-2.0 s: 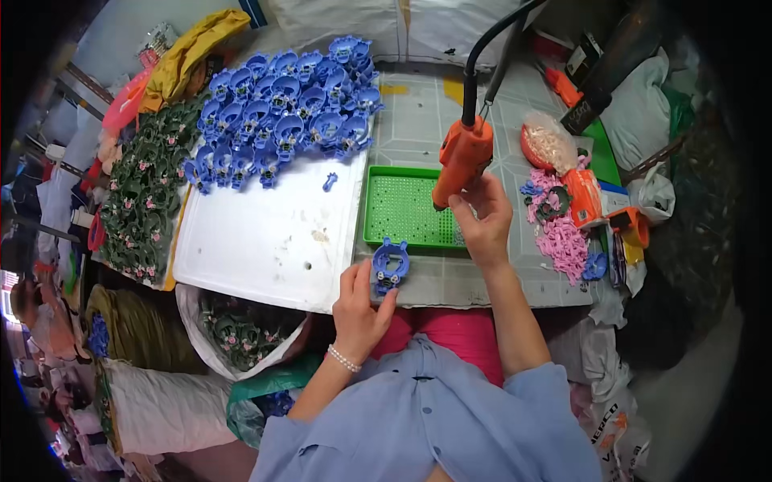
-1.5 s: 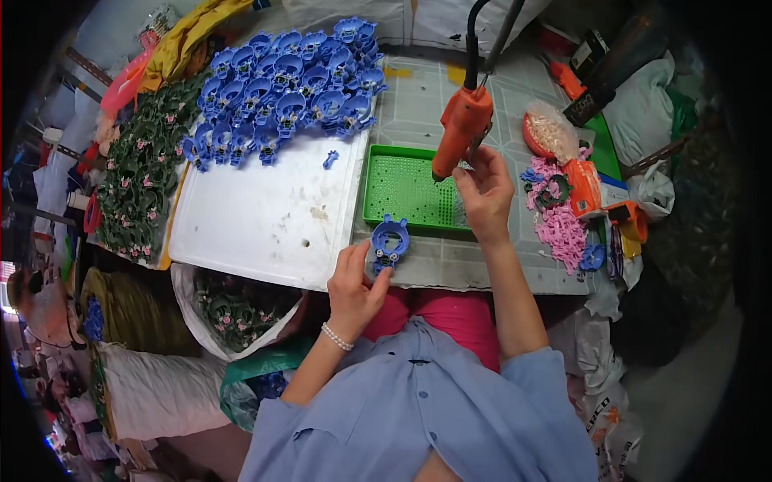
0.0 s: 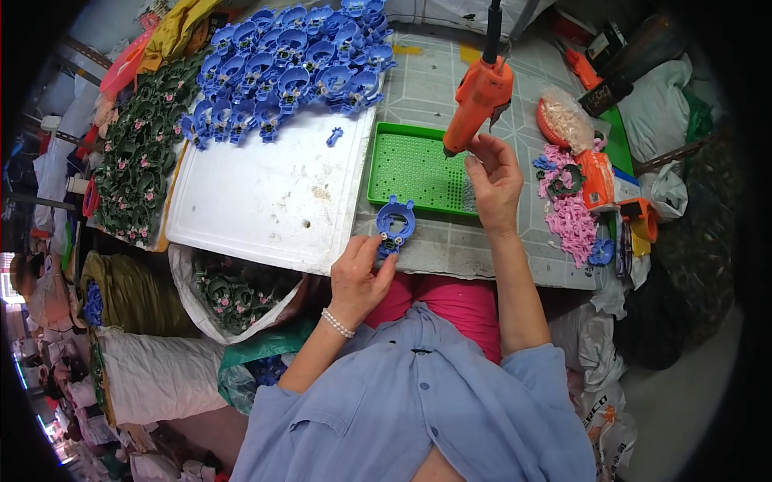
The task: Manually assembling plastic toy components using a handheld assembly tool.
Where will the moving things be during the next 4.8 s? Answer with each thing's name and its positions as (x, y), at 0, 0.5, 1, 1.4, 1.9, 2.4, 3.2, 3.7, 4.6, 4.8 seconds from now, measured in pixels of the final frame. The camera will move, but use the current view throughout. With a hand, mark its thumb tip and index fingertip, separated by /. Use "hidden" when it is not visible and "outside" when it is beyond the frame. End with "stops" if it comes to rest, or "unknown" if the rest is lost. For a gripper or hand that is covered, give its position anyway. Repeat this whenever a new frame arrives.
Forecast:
orange electric screwdriver: (480, 102) (479, 102) (475, 103) (474, 99) (482, 94) (482, 94) (482, 94) (482, 94) (472, 115) (474, 127)
left hand: (391, 258)/(382, 240) (392, 259)/(381, 239) (391, 257)/(382, 239) (396, 251)/(378, 222) (400, 248)/(375, 213) (408, 259)/(387, 220) (401, 235)/(374, 216) (408, 244)/(389, 216) (399, 236)/(413, 226) (390, 233)/(411, 224)
right hand: (468, 158)/(480, 137) (468, 161)/(479, 139) (468, 162)/(478, 141) (465, 161)/(474, 144) (465, 171)/(469, 158) (458, 253)/(455, 250) (440, 264)/(440, 260) (441, 261)/(441, 257) (451, 132)/(481, 100) (464, 149)/(480, 106)

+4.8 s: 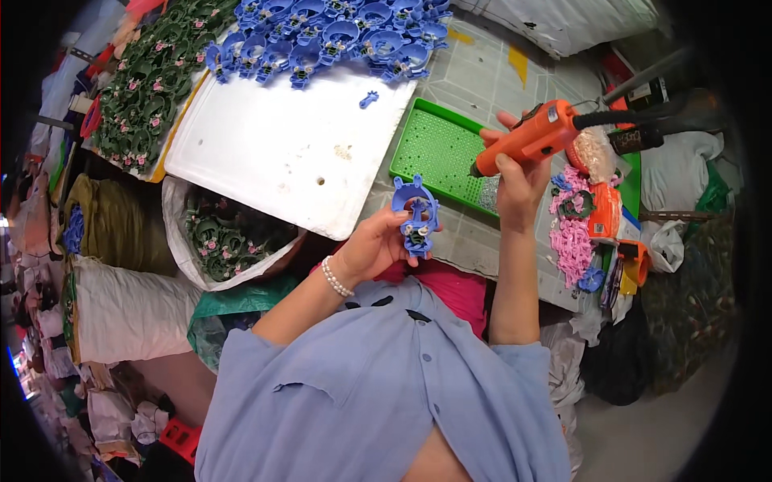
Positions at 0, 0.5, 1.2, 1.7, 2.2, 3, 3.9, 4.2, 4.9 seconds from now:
orange electric screwdriver: (531, 137) (540, 168) (530, 162) (524, 165) (539, 174) (507, 232) (504, 241) (531, 206) (533, 166)
left hand: (408, 211)/(428, 207) (425, 244)/(425, 220) (429, 245)/(428, 224) (426, 246)/(422, 225) (427, 239)/(423, 218) (431, 239)/(427, 217) (432, 245)/(428, 221) (431, 239)/(430, 220) (433, 236)/(433, 218)
right hand: (504, 150)/(528, 114) (504, 161)/(514, 144) (509, 151)/(507, 143) (503, 154)/(503, 147) (520, 167)/(516, 150) (507, 247)/(484, 198) (493, 248)/(475, 207) (527, 211)/(505, 175) (512, 161)/(511, 150)

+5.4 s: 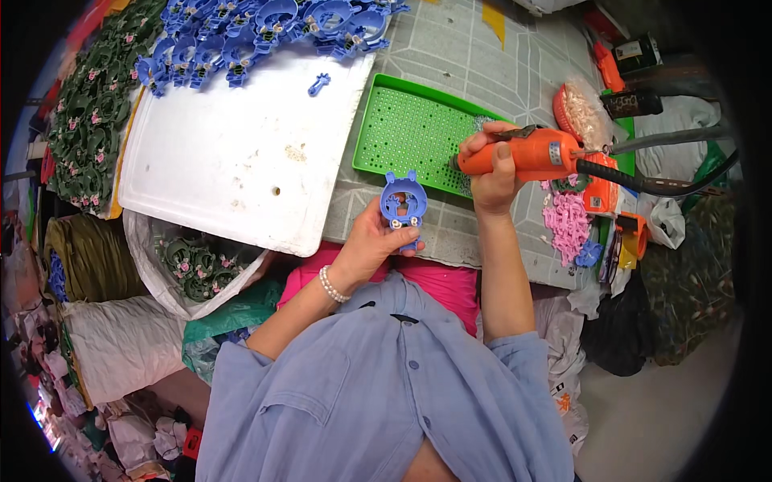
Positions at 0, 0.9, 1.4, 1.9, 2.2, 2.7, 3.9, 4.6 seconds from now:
orange electric screwdriver: (525, 154) (525, 233) (504, 235) (505, 238) (503, 238) (492, 234) (536, 175) (532, 186)
blue plastic toy frame: (403, 205) (410, 201) (409, 199) (410, 199) (409, 199) (409, 198) (214, 339) hidden
left hand: (417, 230)/(410, 206) (421, 224)/(415, 201) (421, 225)/(414, 203) (422, 222)/(413, 201) (422, 223)/(413, 202) (426, 220)/(416, 202) (223, 350)/(217, 330) (265, 308)/(264, 304)
right hand: (497, 142)/(493, 126) (525, 241)/(486, 173) (485, 249)/(457, 186) (483, 251)/(458, 187) (484, 252)/(458, 188) (464, 240)/(445, 191) (530, 166)/(505, 138) (517, 168)/(495, 142)

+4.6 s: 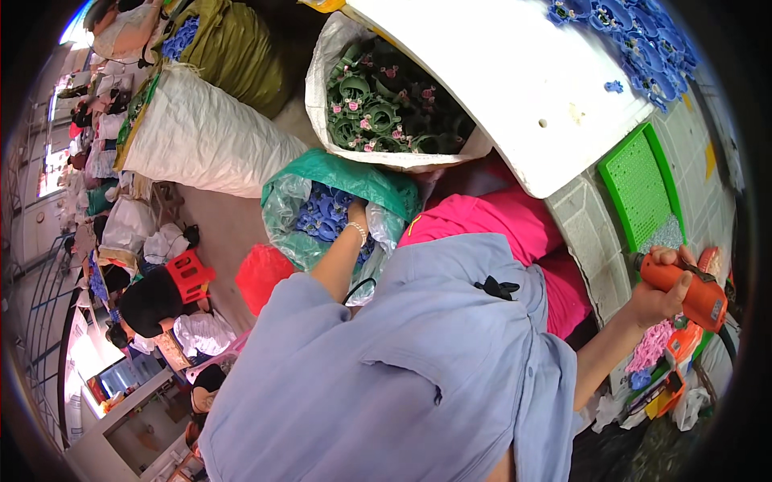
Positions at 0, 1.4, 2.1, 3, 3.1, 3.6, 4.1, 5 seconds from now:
orange electric screwdriver: (684, 288) (683, 274) (687, 282) (715, 263) (719, 261) (729, 245) (732, 229) (735, 235)
blue plastic toy frame: hidden hidden hidden (604, 10) (604, 10) (604, 10) (591, 17) (612, 204)
left hand: (362, 202)/(361, 198) (351, 287)/(336, 292) (329, 260)/(321, 253) (362, 163)/(363, 174) (432, 120)/(430, 122) (598, 31)/outside (584, 39)/(578, 7) (585, 234)/(591, 171)
right hand: (688, 269)/(682, 238) (691, 260)/(682, 233) (697, 268)/(690, 238) (681, 228)/(692, 227) (684, 224)/(694, 221) (683, 212)/(698, 205) (683, 210)/(694, 202) (630, 214)/(628, 208)

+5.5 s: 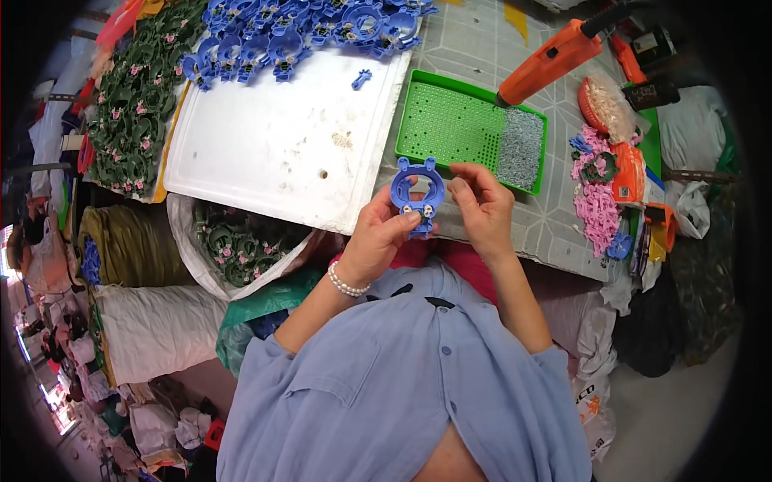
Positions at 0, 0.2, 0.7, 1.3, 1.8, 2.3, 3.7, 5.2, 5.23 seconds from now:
orange electric screwdriver: (550, 64) (550, 64) (550, 64) (550, 64) (550, 64) (540, 67) (549, 147) (539, 208) (537, 207)
blue plastic toy frame: (417, 194) (419, 195) (424, 200) (423, 202) (422, 204) (418, 197) (437, 192) (443, 188) (443, 187)
left hand: (419, 215)/(421, 182) (422, 216)/(422, 181) (429, 223)/(429, 190) (424, 227)/(433, 195) (432, 224)/(434, 199) (428, 216)/(425, 198) (443, 216)/(438, 190) stops
right hand: (454, 183)/(453, 172) (449, 195)/(448, 179) (436, 206)/(440, 180) (452, 202)/(441, 184) (450, 203)/(446, 182) (498, 77)/(540, 55) (538, 153)/(525, 128) (542, 233)/(505, 169) (540, 231)/(504, 169)

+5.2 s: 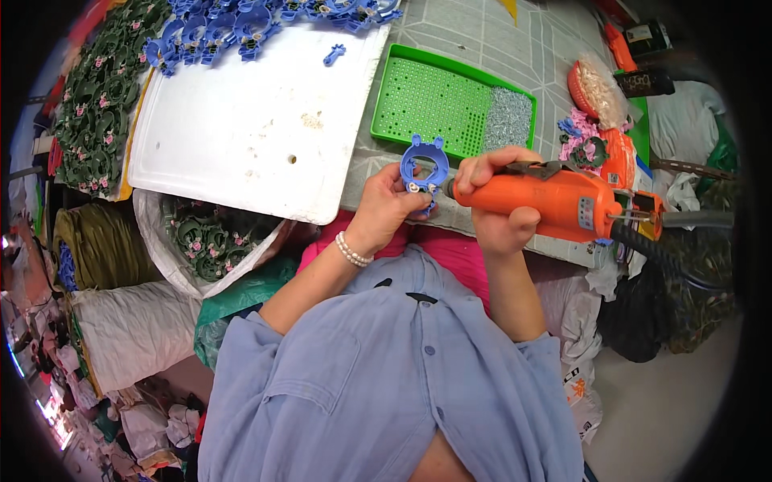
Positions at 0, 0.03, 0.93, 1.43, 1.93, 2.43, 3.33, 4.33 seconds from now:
orange electric screwdriver: (539, 200) (536, 198) (526, 209) (570, 169) (543, 131) (541, 132) (533, 203) (564, 179)
blue plastic toy frame: (423, 171) (423, 170) (425, 173) (429, 174) (429, 172) (430, 172) (435, 171) (429, 193)
left hand: (428, 196)/(422, 174) (428, 196)/(422, 174) (432, 196)/(424, 175) (432, 201)/(428, 176) (431, 196)/(426, 173) (433, 196)/(426, 173) (440, 195)/(432, 177) (428, 224)/(426, 198)
right hand: (539, 226)/(496, 153) (537, 224)/(494, 152) (513, 225)/(486, 160) (571, 182)/(528, 122) (527, 127)/(517, 105) (524, 128)/(514, 106) (539, 229)/(492, 152) (601, 200)/(542, 119)

